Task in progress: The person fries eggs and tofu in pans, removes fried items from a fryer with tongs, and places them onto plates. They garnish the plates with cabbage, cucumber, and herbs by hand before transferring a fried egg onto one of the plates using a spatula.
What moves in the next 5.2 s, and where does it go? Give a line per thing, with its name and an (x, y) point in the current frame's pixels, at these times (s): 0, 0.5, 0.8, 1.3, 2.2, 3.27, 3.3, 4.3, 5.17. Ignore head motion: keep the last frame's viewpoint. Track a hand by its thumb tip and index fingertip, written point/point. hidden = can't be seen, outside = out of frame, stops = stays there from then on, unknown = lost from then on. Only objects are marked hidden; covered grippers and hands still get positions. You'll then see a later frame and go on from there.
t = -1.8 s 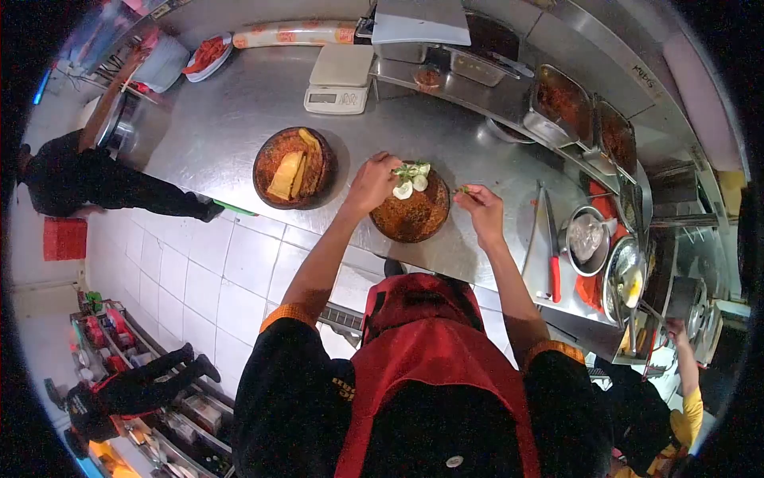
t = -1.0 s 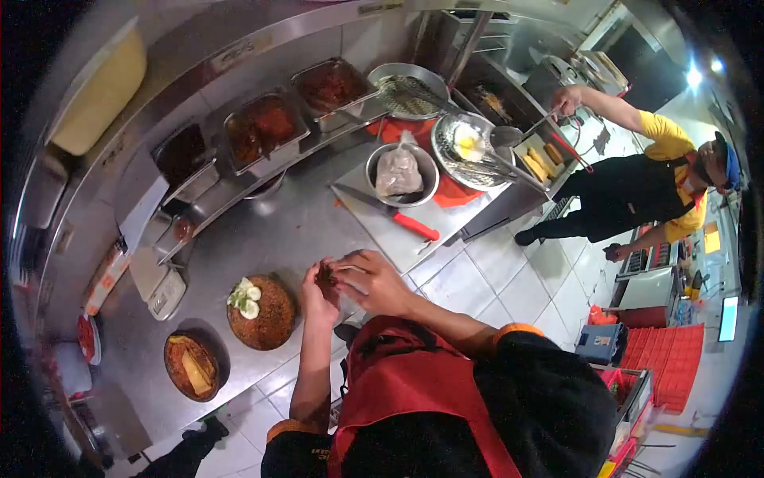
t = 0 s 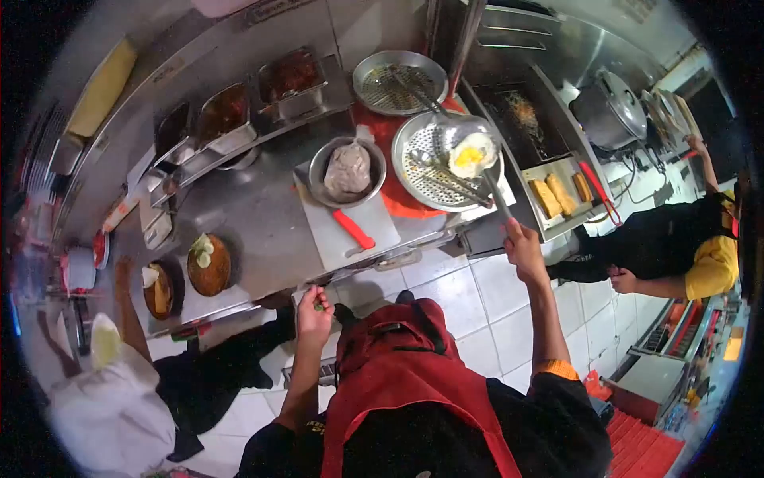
long-handled metal skimmer: (483, 170) (481, 173) (480, 177) (484, 172) (482, 168) (467, 171) (467, 173) (225, 223) (151, 291)
fried egg: (472, 155) (460, 161) (457, 163) (459, 163) (448, 167) (439, 165) (439, 165) (202, 239) (153, 295)
left hand: (312, 283)/(317, 288) (323, 288)/(329, 293) (320, 292)/(325, 296) (278, 306)/(280, 309) (192, 292)/(204, 291) (211, 294)/(213, 290) (212, 295)/(214, 290) (246, 363)/(249, 359) (258, 404)/(264, 399)
right hand: (512, 216)/(502, 232) (494, 227)/(496, 237) (510, 222)/(498, 232) (513, 229)/(505, 225) (518, 226)/(504, 226) (484, 230)/(475, 241) (485, 231)/(475, 241) (266, 257)/(266, 268) (174, 299)/(182, 296)

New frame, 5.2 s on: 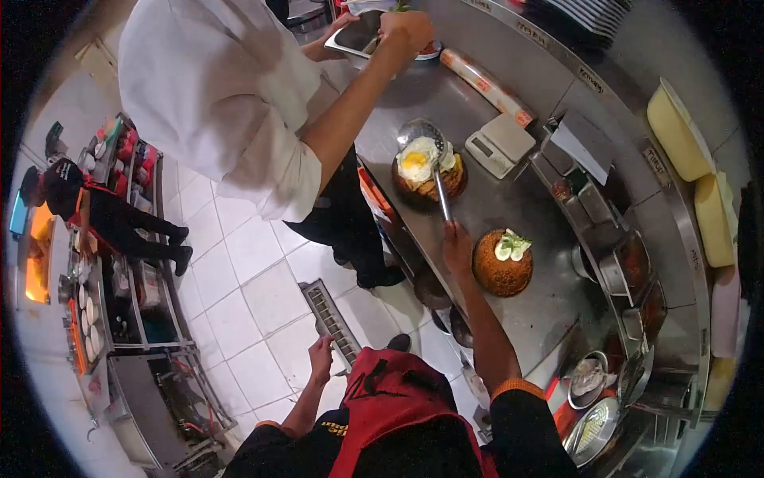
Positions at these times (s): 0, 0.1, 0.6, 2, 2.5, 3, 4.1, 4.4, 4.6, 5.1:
long-handled metal skimmer: (433, 167) (435, 166) (440, 160) (575, 470) (582, 452) (586, 442) stops
wire fryer basket with red handle: (601, 450) (601, 450) (601, 450) (601, 450) (601, 450) (601, 450) (599, 452) (607, 456) (612, 460) (630, 469)
large fried chicken piece: (609, 442) (609, 442) (609, 442) (609, 442) (609, 442) (609, 442) (608, 448) (613, 454) (617, 460) (631, 471)
left hand: (327, 332)/(335, 335) (331, 332)/(338, 336) (330, 332)/(337, 333) (428, 379)/(431, 379) (495, 448)/(487, 452) outside outside outside outside unknown
right hand: (448, 221)/(447, 226) (450, 221)/(452, 225) (454, 215)/(461, 211) outside outside outside outside stops

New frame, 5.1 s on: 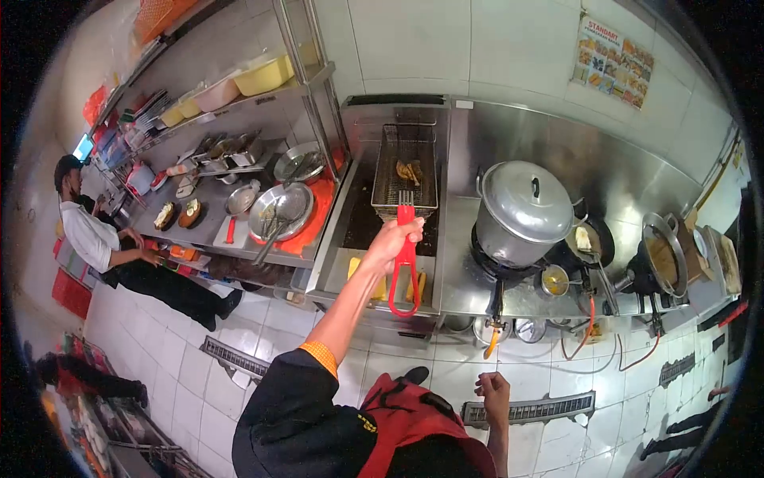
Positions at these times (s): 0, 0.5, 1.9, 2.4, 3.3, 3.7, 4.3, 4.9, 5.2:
metal tongs: hidden hidden (264, 204) (394, 159) (423, 166) (424, 153) (281, 183) (280, 204) (285, 203)
large fried chicken piece: (408, 172) (414, 180) (401, 171) (401, 171) (409, 168) (399, 152) (267, 182) (262, 206) (262, 206)
left hand: (423, 216)/(418, 224) (413, 187)/(412, 197) (207, 246)/(210, 244) (211, 227)/(212, 233) (219, 269)/(220, 272) (220, 258)/(221, 264) (202, 239)/(202, 246) (202, 254)/(201, 259) (201, 250)/(199, 256)
right hand: (484, 372)/(480, 376) (494, 379)/(490, 383) (267, 212)/(271, 206) (398, 165)/(404, 161) (437, 165)/(440, 165) (432, 150)/(439, 158) (280, 181)/(287, 183) (279, 202)/(284, 208) (287, 200)/(291, 205)

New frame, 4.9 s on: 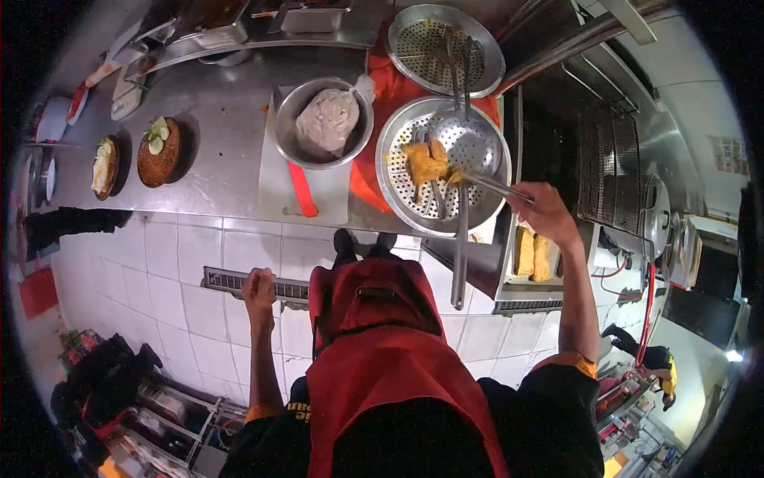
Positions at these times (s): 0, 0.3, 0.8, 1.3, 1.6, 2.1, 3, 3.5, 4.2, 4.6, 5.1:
metal tongs: (492, 184) (481, 167) (469, 163) (471, 168) (473, 175) (448, 176) (373, 146) (172, 164) (221, 187) (454, 194) (456, 187)
large fried chicken piece: (424, 164) (424, 164) (424, 164) (416, 172) (412, 172) (409, 171) (335, 133) (167, 163) (194, 190) stops
thin fried chicken bone piece: (455, 176) (455, 176) (455, 176) (455, 176) (455, 176) (455, 176) (455, 176) (455, 176) (455, 176) (455, 176) (435, 179)
brown clay plate of sambal with cucumber garnish: (159, 152) (159, 152) (159, 152) (159, 152) (159, 152) (159, 152) (159, 152) (165, 155) (192, 179) stops
left hand: (266, 267)/(268, 277) (268, 268)/(271, 281) (280, 278)/(282, 288) (426, 135)/(440, 127) (424, 144)/(423, 144) (424, 138)/(429, 131) (130, 197)/(133, 193) (138, 130)/(151, 136) (160, 143)/(164, 138) (167, 164)/(169, 168) (166, 175)/(166, 177)
right hand: (508, 195)/(509, 202) (502, 176)/(501, 181) (494, 171)/(487, 169) (494, 180)/(490, 168) (496, 184)/(491, 173) (475, 180)/(470, 182) (409, 158)/(411, 148) (181, 163)/(185, 166) (230, 202)/(238, 189) (474, 211)/(480, 200) (474, 195)/(476, 189)

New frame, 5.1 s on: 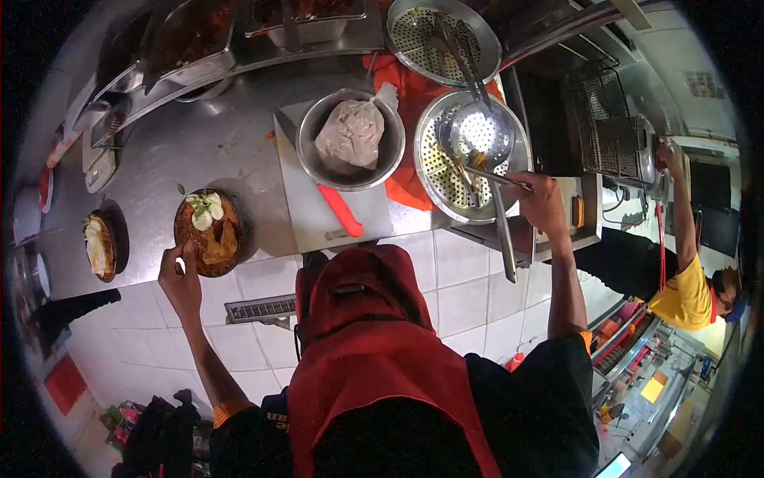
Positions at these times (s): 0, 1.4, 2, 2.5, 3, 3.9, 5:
metal tongs: (495, 178) (260, 207) (251, 215) (258, 228) (237, 233) (173, 255) (199, 232)
large fried chicken piece: (218, 245) hidden (229, 243) (234, 241) (234, 241) (234, 241) (225, 248)
thin fried chicken bone piece: (460, 167) (252, 192) (236, 204) (246, 218) (232, 226) stops
left hand: (188, 241)/(187, 242) (225, 230)/(216, 235) (200, 242)/(192, 240) (202, 265)/(192, 257) (187, 279)/(182, 277) (184, 297)/(180, 294) (211, 272)/(203, 265)
right hand: (514, 183)/(514, 177) (277, 216)/(278, 209) (265, 224)/(269, 217) (276, 232)/(277, 230) (244, 239)/(242, 221) (173, 243)/(167, 235) (208, 211)/(205, 210)

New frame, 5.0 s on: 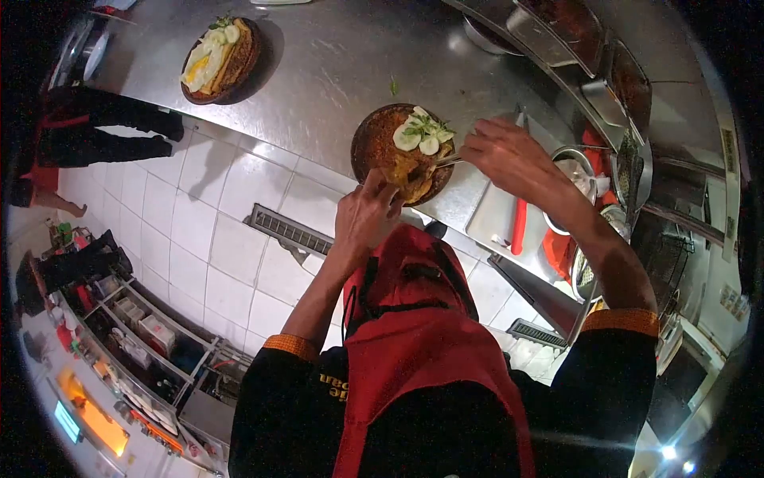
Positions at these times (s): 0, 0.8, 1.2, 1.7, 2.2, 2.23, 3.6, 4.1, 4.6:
metal tongs: (444, 161) (660, 277) (613, 283) (614, 278) (525, 190) (515, 179) (499, 174) (503, 175) (496, 177)
small fried chicken morsel: (597, 256) (597, 256) (599, 257) (599, 257) (474, 181) (463, 175) (447, 157) stops
left hand: (402, 199)/(395, 185) (395, 190)/(397, 185) (474, 200)/(466, 198) (447, 214)/(449, 210) (426, 168)/(434, 149) (428, 165)/(437, 147) (418, 153)/(427, 140) (359, 129)/(358, 124) (438, 158)/(443, 146)
right hand: (483, 158)/(475, 152) (663, 292)/(670, 281) (617, 300)/(621, 295) (617, 297)/(619, 286) (557, 200)/(553, 186) (548, 188)/(543, 174) (521, 189)/(522, 177) (518, 191)/(522, 178) (514, 189)/(518, 182)

